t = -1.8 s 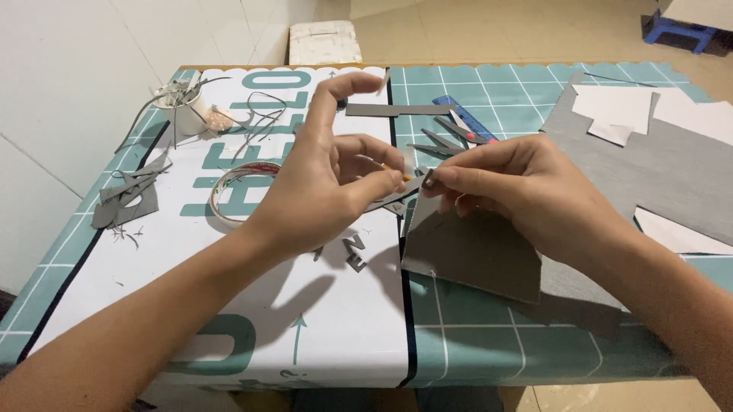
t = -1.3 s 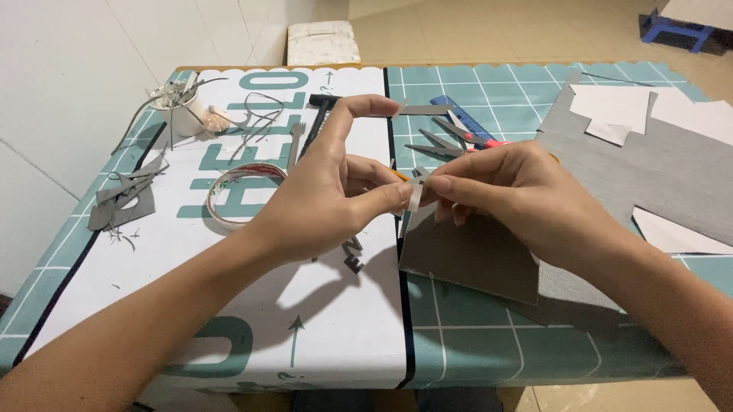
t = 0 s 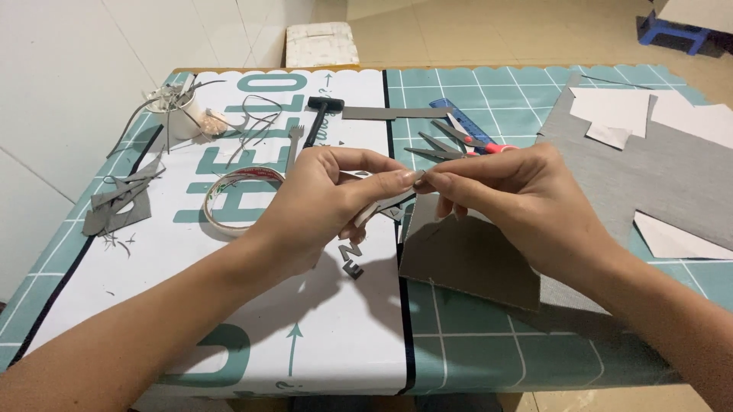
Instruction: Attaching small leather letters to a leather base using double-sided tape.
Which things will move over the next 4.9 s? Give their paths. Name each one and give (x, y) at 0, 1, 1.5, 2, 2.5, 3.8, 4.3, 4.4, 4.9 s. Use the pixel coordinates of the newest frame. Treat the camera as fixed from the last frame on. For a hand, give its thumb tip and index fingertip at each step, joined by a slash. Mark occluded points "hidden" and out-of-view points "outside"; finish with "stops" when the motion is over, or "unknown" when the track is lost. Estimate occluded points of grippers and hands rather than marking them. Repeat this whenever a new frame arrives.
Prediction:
small grey leather letter: (419, 179) (418, 178) (424, 181) (429, 176) (417, 186) (440, 166) (434, 169) (436, 171) (452, 186)
short strip of double-sided tape: (376, 207) (388, 203) (398, 196) (389, 212) hidden (400, 205) (393, 193) (392, 190) (386, 179)
left hand: (412, 177)/(413, 186) (416, 181)/(410, 195) (403, 172)/(423, 186) (418, 182)/(423, 181) (416, 192)/(414, 199) (404, 181)/(415, 167) (404, 185)/(401, 186) (401, 187)/(398, 190) (387, 178)/(388, 183)
right hand: (437, 180)/(419, 186) (428, 179)/(421, 207) (436, 177)/(425, 180) (440, 170)/(431, 180) (425, 185)/(413, 191) (451, 159)/(443, 167) (443, 168)/(438, 178) (448, 170)/(445, 170) (487, 157)/(489, 148)

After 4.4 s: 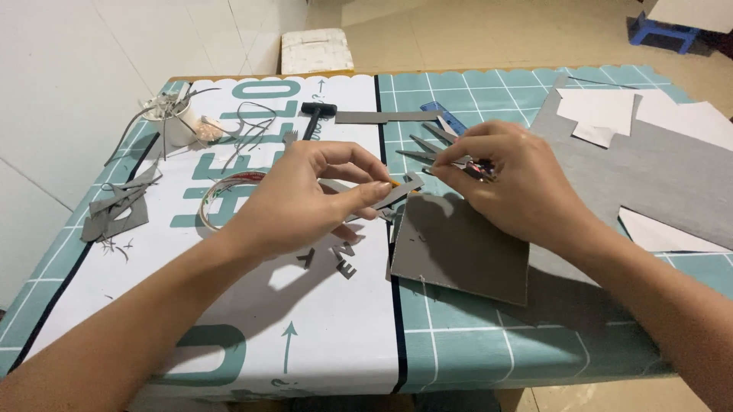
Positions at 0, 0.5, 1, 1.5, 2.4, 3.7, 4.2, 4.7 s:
small grey leather letter: (427, 171) (442, 186) stops
orange-handled scissors: (467, 161) (467, 161) (471, 161) (472, 163) (394, 148) (392, 149) (392, 151) (398, 155)
short strip of double-sided tape: (383, 190) (377, 179) (371, 169) (362, 147) (341, 110) (343, 108) (344, 110) (344, 116)
left hand: (391, 186)/(389, 189) (378, 177)/(379, 183) (375, 169)/(371, 178) (363, 150)/(362, 145) (329, 117)/(289, 101) (335, 123)/(278, 114) stops
right hand: (438, 169)/(435, 169) (477, 156)/(479, 147) (474, 185)/(482, 130) (498, 187)/(481, 141) (426, 196)/(408, 135) (422, 203)/(404, 130) (422, 196)/(400, 138) (432, 197)/(405, 141)

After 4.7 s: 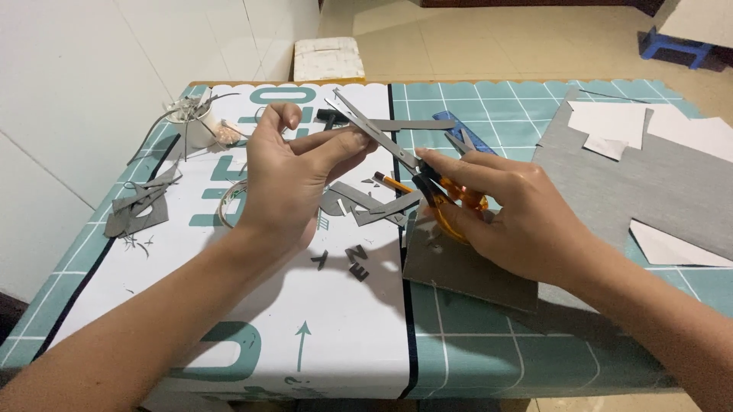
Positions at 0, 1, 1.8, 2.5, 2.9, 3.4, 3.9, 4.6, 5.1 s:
orange-handled scissors: (415, 164) (426, 157) (438, 150) (494, 164) stops
grey leather square with cut marks: (471, 257) (471, 257) (471, 257) (470, 263) (468, 265) (469, 285) (465, 292) (504, 175) (520, 294)
short strip of double-sided tape: (362, 126) (359, 128) (370, 149) (384, 166) (386, 168) hidden hidden (350, 113) (378, 150)
left hand: (356, 136)/(299, 125) (364, 119)/(355, 123) (362, 151)/(355, 142) (381, 187)/(374, 164) (379, 184)/(374, 168) (421, 243)/(413, 182) (442, 327)/(462, 174) (377, 165)/(330, 65) (364, 206)/(392, 98)
right hand: (444, 206)/(419, 151) (455, 200)/(434, 142) (462, 185)/(447, 137) (461, 211)/(460, 197) (464, 203)/(447, 208) (453, 231)/(443, 232) (462, 288)/(474, 254) (513, 145)/(506, 133) (519, 268)/(488, 250)

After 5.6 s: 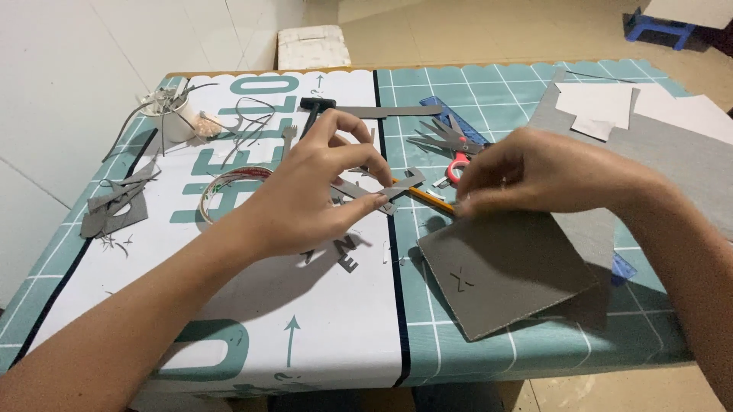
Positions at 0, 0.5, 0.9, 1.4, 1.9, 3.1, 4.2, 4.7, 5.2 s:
small grey leather letter: (440, 182) (440, 181) (446, 179) (417, 160) (409, 177) (405, 193) (406, 178) stops
left hand: (388, 202)/(392, 185) (388, 203)/(387, 187) (390, 203)/(389, 190) (394, 175)/(353, 78) (400, 170)/(398, 182) (403, 191)/(394, 199) (401, 178)/(397, 190) (400, 177)/(398, 183) (409, 187)/(406, 178)
right hand: (458, 211)/(458, 215) (449, 184)/(439, 184) (452, 182)/(448, 184) (423, 166)/(416, 161) (416, 181)/(406, 186) (409, 199)/(396, 203) (417, 182)/(400, 187) (413, 187)/(407, 199) (418, 188)/(414, 180)

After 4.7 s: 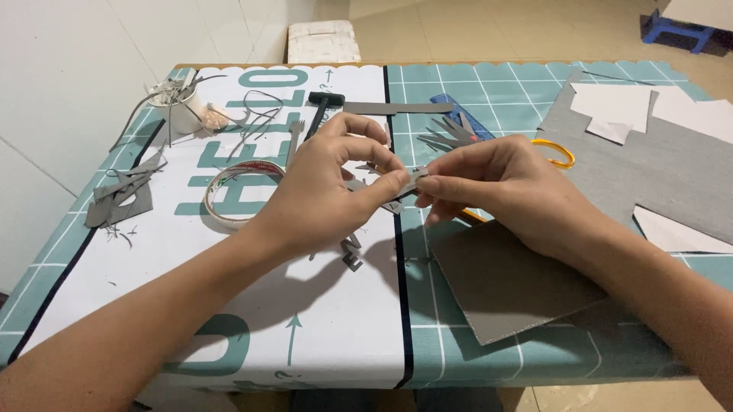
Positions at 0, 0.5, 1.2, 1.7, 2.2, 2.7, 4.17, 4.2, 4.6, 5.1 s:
left hand: (409, 175)/(406, 180) (417, 185)/(415, 176) (416, 183)/(411, 174) (417, 186)/(410, 173) (416, 195)/(416, 180) stops
right hand: (422, 185)/(414, 197) (427, 186)/(422, 178) (426, 186)/(420, 184) (430, 180)/(417, 201) (430, 182)/(417, 193) (430, 177)/(416, 200) (429, 185)/(416, 193) stops

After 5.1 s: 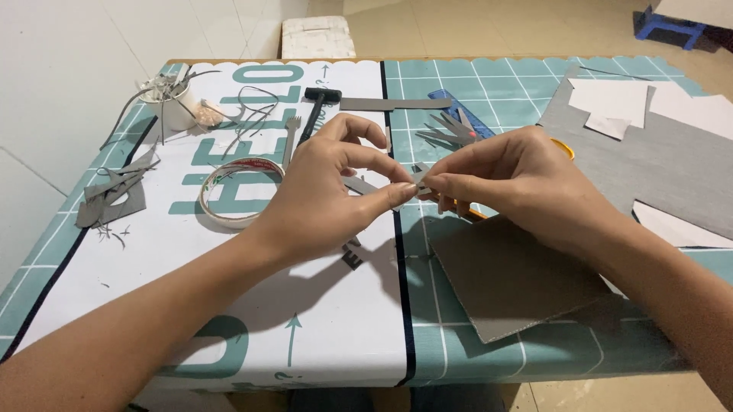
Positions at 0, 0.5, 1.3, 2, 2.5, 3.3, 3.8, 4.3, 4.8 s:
small grey leather letter: (420, 184) (423, 184) (420, 175) (417, 182) (416, 180) (426, 167) (424, 164) (428, 164) (438, 156)
left hand: (416, 190)/(413, 182) (418, 192)/(418, 182) (417, 176)/(406, 166) (412, 185)/(413, 183) (417, 187)/(410, 185) (386, 201)/(388, 204) (386, 166)/(398, 147) (395, 184)/(431, 159) (393, 181)/(429, 156)
right hand: (427, 182)/(416, 192) (430, 178)/(419, 194) (430, 183)/(417, 183) (426, 185)/(419, 184) (426, 185)/(417, 187) (434, 171)/(425, 178) (435, 168)/(424, 183) (440, 163)/(428, 174) (450, 159)/(436, 167)

